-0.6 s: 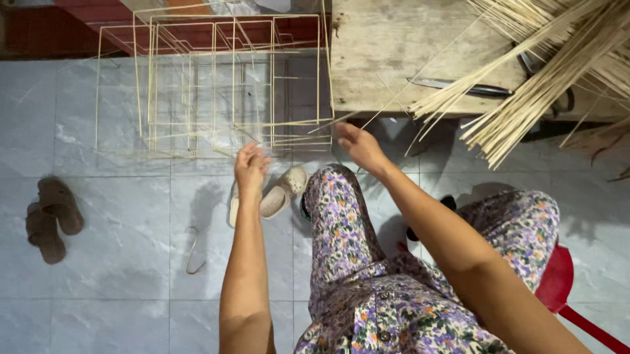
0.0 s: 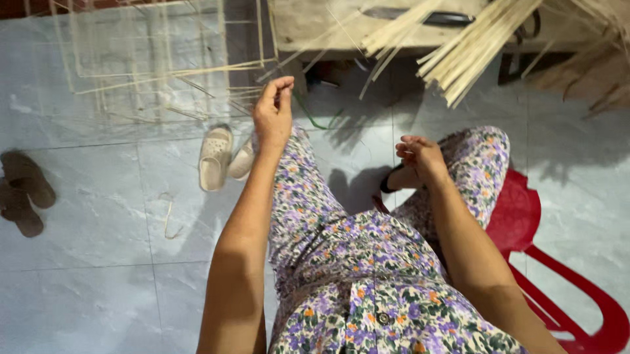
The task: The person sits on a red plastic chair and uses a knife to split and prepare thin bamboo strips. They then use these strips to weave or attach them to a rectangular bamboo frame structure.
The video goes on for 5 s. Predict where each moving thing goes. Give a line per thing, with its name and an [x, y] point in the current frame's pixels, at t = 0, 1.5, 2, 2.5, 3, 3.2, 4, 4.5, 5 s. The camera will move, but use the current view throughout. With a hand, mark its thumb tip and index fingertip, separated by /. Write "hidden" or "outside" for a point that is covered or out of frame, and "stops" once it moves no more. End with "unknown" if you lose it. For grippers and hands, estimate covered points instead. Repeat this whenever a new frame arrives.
black-handled knife: [423, 17] [418, 32] [476, 55] [514, 92] [386, 115] [395, 117] [392, 137] [390, 135] [433, 117]
pair of long thin bamboo strips: [330, 29] outside outside outside [205, 25] [213, 15] [186, 73] [196, 32] [187, 22]
left hand: [286, 91]/[288, 83] [338, 59]/[334, 38] [318, 37]/[313, 31] [310, 10]/[324, 3] [309, 84]/[314, 71] [263, 73]/[266, 65] [177, 107]/[174, 86] [169, 96]/[158, 80] [309, 65]/[310, 59]
right hand: [406, 138]/[401, 136] [447, 40]/[447, 30] [498, 69]/[502, 70] [488, 121]/[479, 109] [370, 126]/[366, 122] [378, 134]/[375, 126] [381, 152]/[379, 146] [379, 151]/[376, 143] [419, 129]/[414, 118]

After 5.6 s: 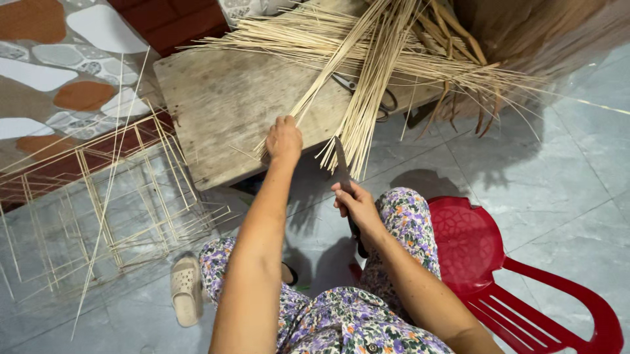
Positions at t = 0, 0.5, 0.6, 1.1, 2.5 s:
black-handled knife: [345, 187] [340, 183] [339, 183] [338, 187] [332, 243]
single thin bamboo strip: [313, 90] [298, 85] [286, 84] [263, 150] [307, 230]
left hand: [297, 128]/[291, 122] [269, 110]/[267, 109] [257, 110]/[256, 110] [231, 193]/[238, 188] [274, 291]/[284, 284]
right hand: [338, 192]/[334, 190] [333, 188]/[327, 186] [337, 184]/[327, 183] [339, 180]/[324, 178] [329, 255]/[310, 222]

